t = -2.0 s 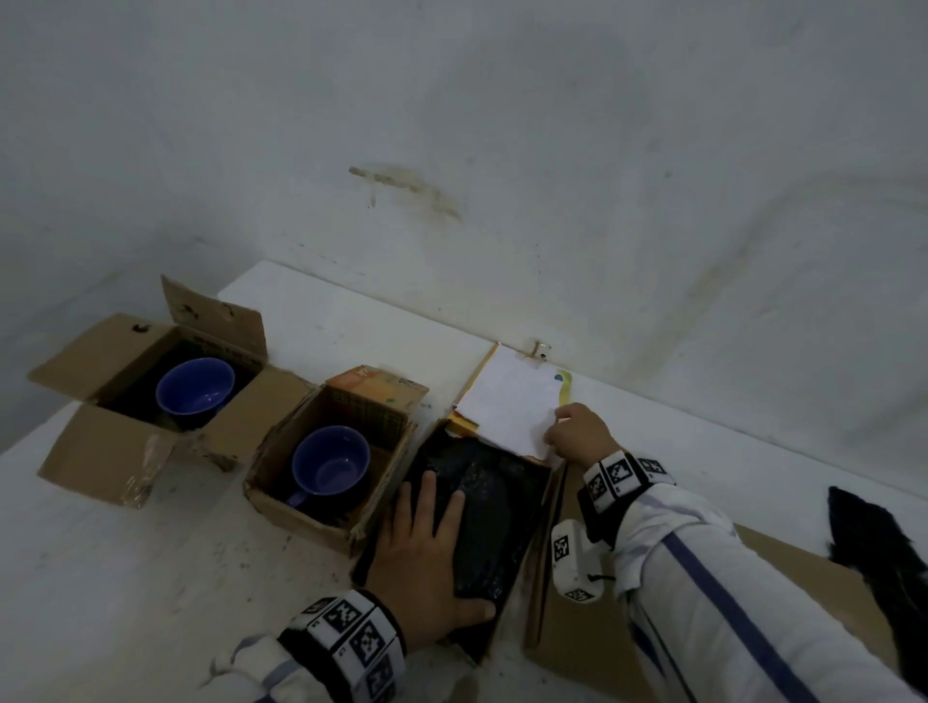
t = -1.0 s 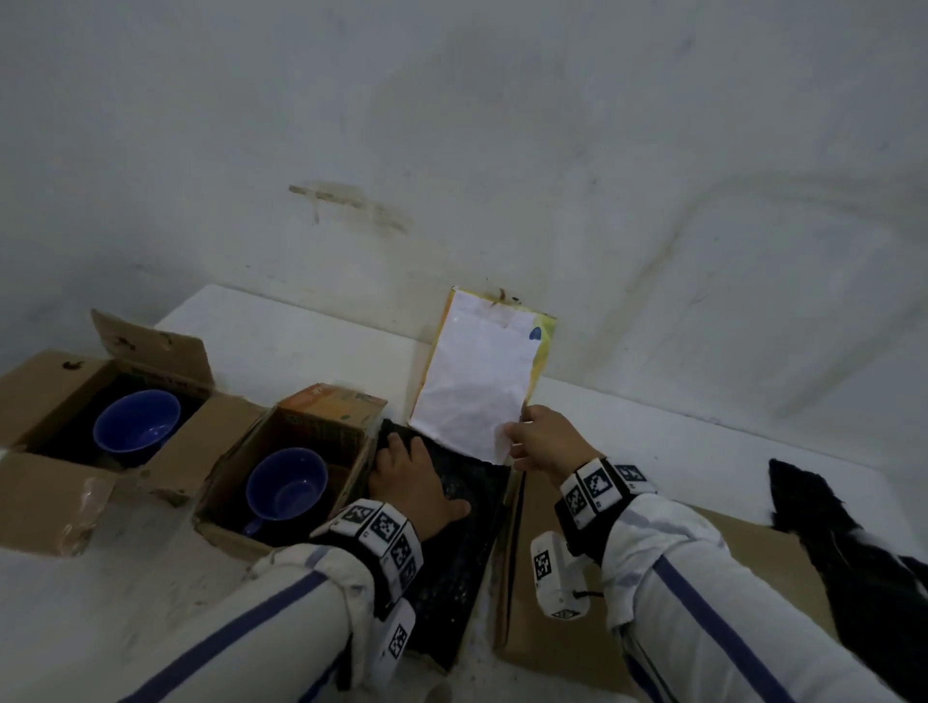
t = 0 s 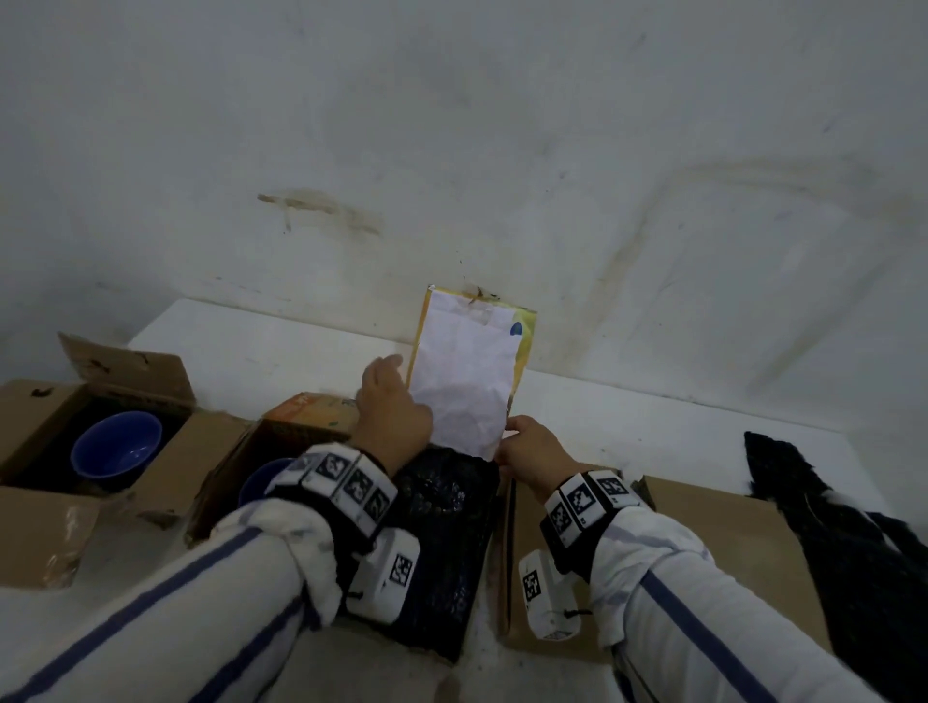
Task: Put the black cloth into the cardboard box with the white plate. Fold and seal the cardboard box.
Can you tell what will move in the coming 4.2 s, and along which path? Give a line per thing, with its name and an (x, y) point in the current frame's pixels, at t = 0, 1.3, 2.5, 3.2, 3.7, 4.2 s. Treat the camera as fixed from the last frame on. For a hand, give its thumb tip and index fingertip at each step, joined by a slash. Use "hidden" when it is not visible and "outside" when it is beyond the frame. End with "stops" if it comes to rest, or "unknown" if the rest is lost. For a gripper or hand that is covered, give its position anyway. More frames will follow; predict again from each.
flat cardboard box with white-lined lid: (442, 507) (431, 518) (428, 560) (425, 565) (417, 566) (413, 557)
left hand: (418, 405)/(395, 359) (444, 407)/(434, 403) (384, 535)/(381, 512) (377, 641)/(358, 600) (373, 660)/(378, 640) (368, 660)/(354, 643)
right hand: (494, 452)/(490, 435) (493, 502)/(489, 497) (464, 639)/(450, 638) (453, 601)/(454, 630) (461, 623)/(456, 639) (448, 637)/(445, 645)

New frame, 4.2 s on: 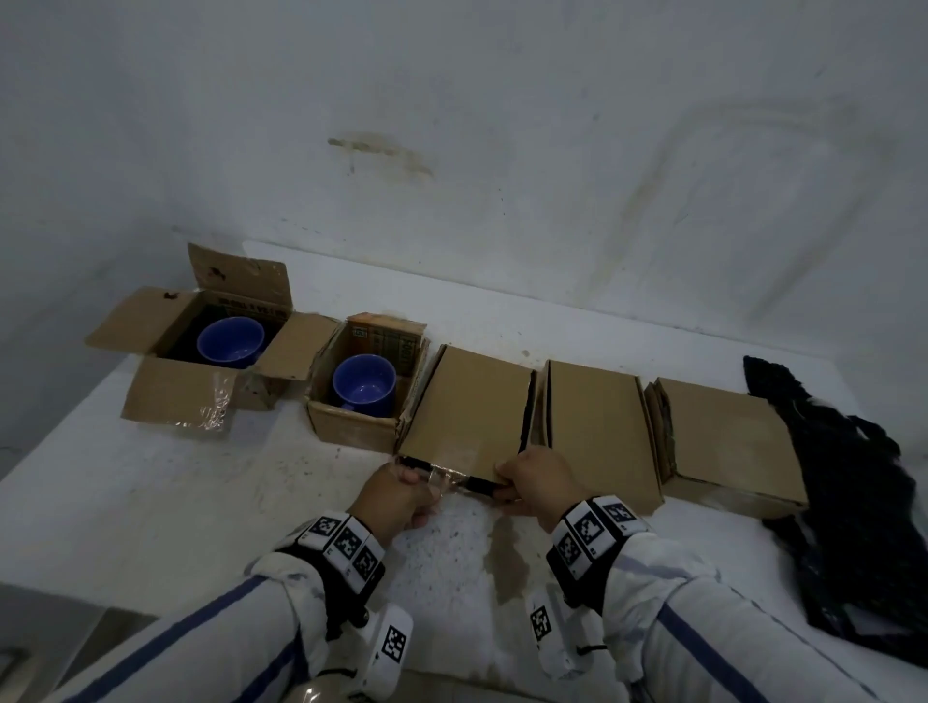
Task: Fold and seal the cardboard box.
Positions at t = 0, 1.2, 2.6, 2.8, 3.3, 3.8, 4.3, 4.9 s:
flat cardboard box with white-lined lid: (468, 415) (468, 419) (481, 402) (485, 389) (472, 372) (471, 365) (485, 368) (488, 362)
left hand: (434, 492)/(422, 480) (434, 500)/(434, 492) (465, 447)/(438, 417) (472, 421)/(445, 391) (472, 384)/(433, 354) (466, 370)/(413, 321) (463, 381)/(475, 360) (482, 373)/(473, 361)
right hand: (499, 471)/(498, 471) (494, 474)/(494, 488) (551, 429)/(538, 442) (544, 390)/(545, 420) (535, 379)/(525, 363) (524, 376)/(520, 367) (521, 374)/(518, 367) (477, 362)/(507, 377)

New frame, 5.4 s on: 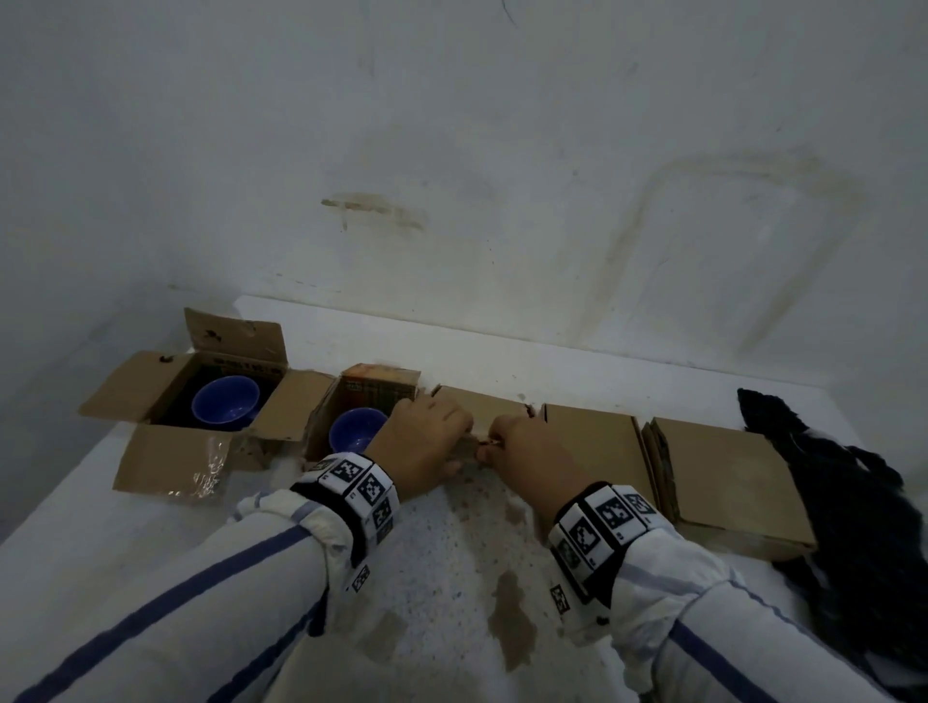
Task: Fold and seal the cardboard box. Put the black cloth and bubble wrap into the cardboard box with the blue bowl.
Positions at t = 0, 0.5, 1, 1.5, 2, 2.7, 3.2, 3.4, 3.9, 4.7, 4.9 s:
flat cardboard box with white-lined lid: (478, 417) (481, 453) (462, 456) stops
black cloth piece: hidden hidden hidden (826, 470) (821, 470) (823, 458) (843, 482) (834, 469) (817, 403) (448, 367) (388, 368)
left hand: (456, 465)/(459, 436) (448, 514)/(469, 504) (583, 472)/(589, 472) (757, 453)/(756, 437) (776, 447)/(774, 444) (798, 453)/(775, 417) (823, 471)/(837, 456) (824, 472)/(804, 452) (819, 425)/(789, 374) (432, 360)/(437, 366) (399, 364)/(396, 369)
right hand: (480, 444)/(498, 449) (512, 521)/(503, 519) (614, 472)/(600, 472) (839, 459)/(819, 451) (838, 480)/(839, 492) (813, 429)/(822, 435) (843, 471)/(809, 435) (912, 444)/(883, 420) (816, 400)/(818, 375) (447, 371)/(438, 364) (400, 380)/(399, 368)

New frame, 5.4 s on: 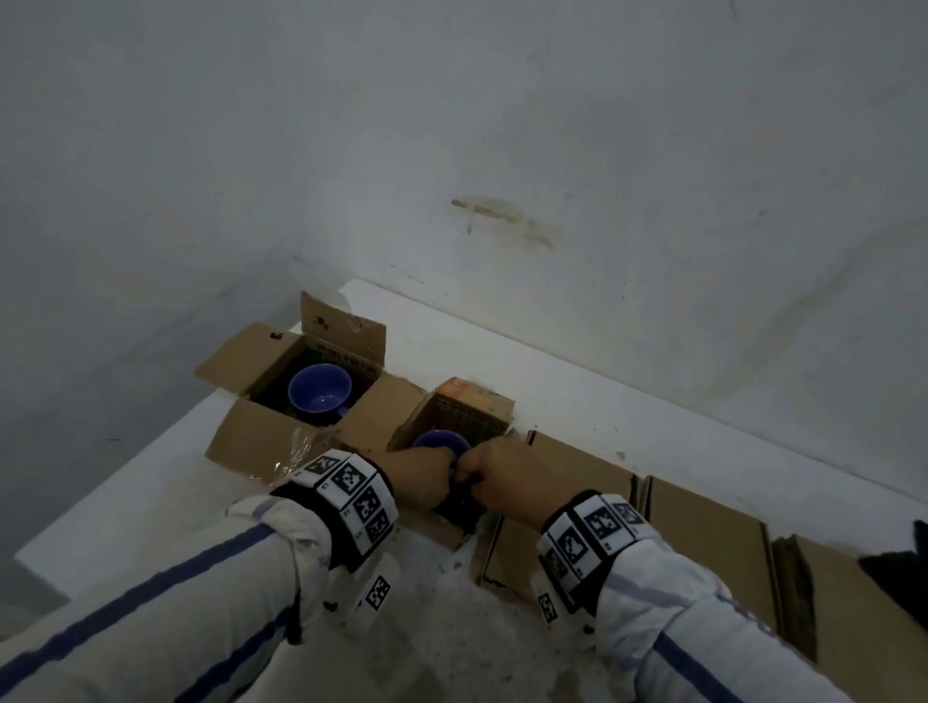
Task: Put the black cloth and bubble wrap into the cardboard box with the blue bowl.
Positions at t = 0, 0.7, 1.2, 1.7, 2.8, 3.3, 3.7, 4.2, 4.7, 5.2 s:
black cloth piece: (460, 493) (449, 497) (457, 506) (465, 515) stops
black cloth piece: (895, 577) (895, 577) (895, 577) (895, 577) (756, 556) (548, 458) (478, 447) (471, 468) (470, 470) (500, 468)
left hand: (443, 483)/(451, 470) (445, 522)/(460, 494) (548, 445)/(558, 441) (876, 590)/(877, 572) (825, 534)/(821, 521) (556, 446)/(551, 437) (472, 448)/(476, 409) (473, 513)/(462, 441) (468, 517)/(457, 429) (550, 445)/(542, 416)
right hand: (474, 476)/(447, 471) (460, 499)/(451, 506) (562, 458)/(541, 452) (910, 605)/(878, 583) (873, 580)/(849, 519) (565, 445)/(560, 430) (500, 418)/(486, 407) (480, 441)/(478, 441) (490, 454)/(488, 466) (585, 454)/(570, 449)

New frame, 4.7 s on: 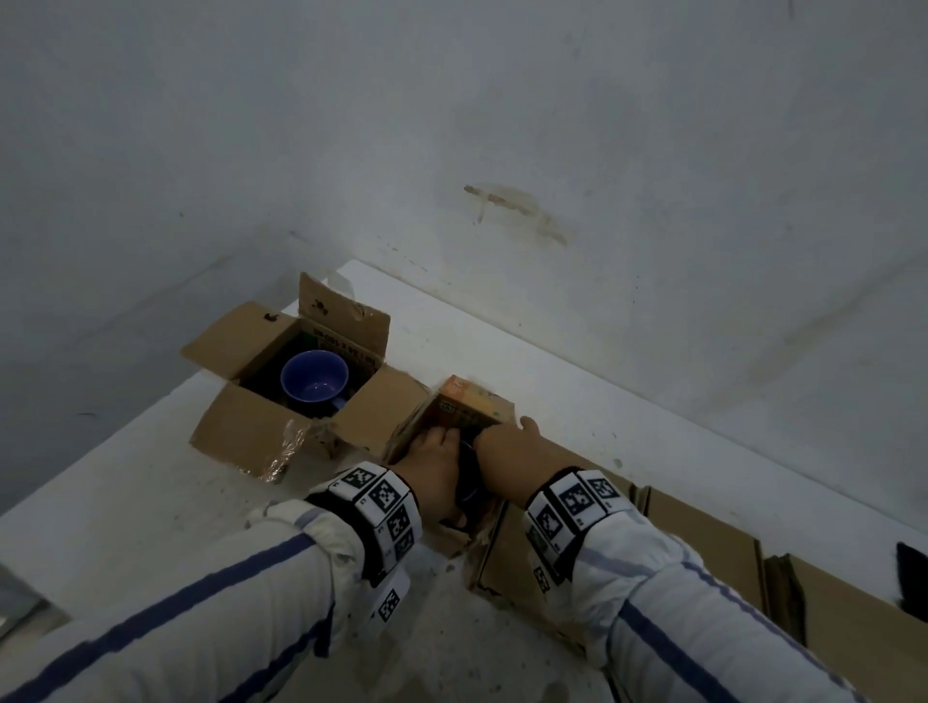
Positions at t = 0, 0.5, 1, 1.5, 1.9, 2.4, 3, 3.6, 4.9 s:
black cloth piece: (468, 471) (483, 464) (501, 455) stops
black cloth piece: hidden hidden hidden outside outside outside outside (565, 507) (400, 481)
left hand: (464, 520)/(457, 427) (555, 453)/(548, 421) (899, 653)/(871, 632) outside outside outside outside/(927, 552) (570, 455)/(574, 446) (395, 427)/(409, 429)
right hand: (491, 456)/(488, 469) (590, 464)/(574, 457) (919, 651)/(884, 632) outside outside outside outside (565, 484)/(581, 483) (422, 485)/(396, 476)

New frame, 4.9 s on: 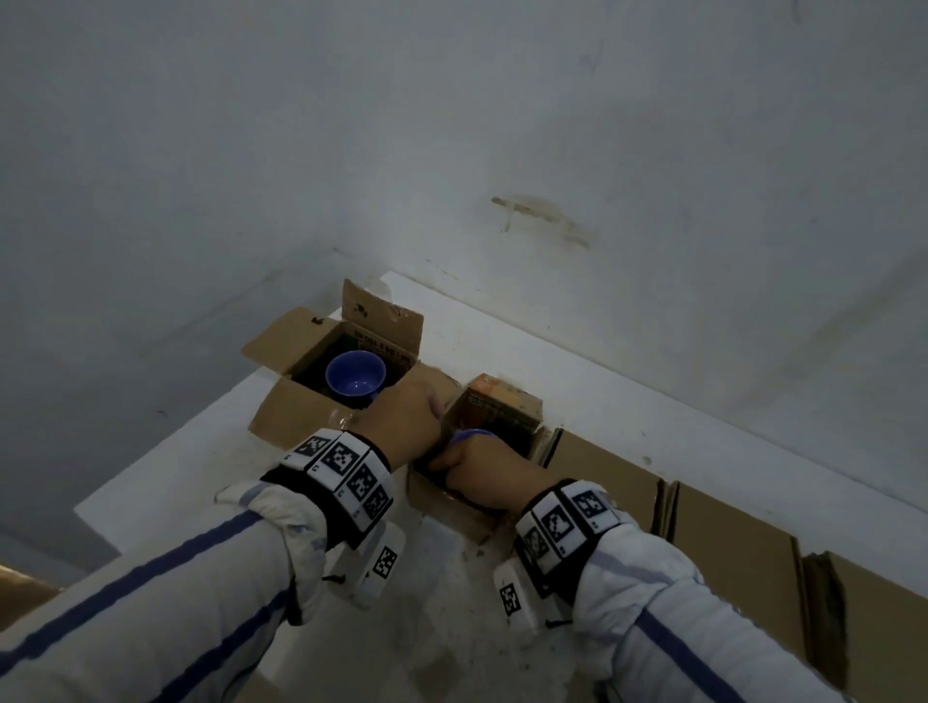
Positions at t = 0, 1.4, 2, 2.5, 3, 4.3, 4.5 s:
black cloth piece: (434, 462) hidden hidden (493, 491) hidden hidden hidden
black cloth piece: hidden outside outside (757, 539) (493, 419) (458, 425) (455, 436)
left hand: (428, 415)/(441, 418) outside outside (753, 520)/(759, 503) (465, 402)/(481, 396) (449, 397)/(451, 394) (448, 396)/(452, 394)
right hand: (453, 469)/(430, 462) outside outside (760, 532)/(770, 512) (521, 448)/(508, 432) (474, 450)/(444, 431) (475, 473)/(447, 433)

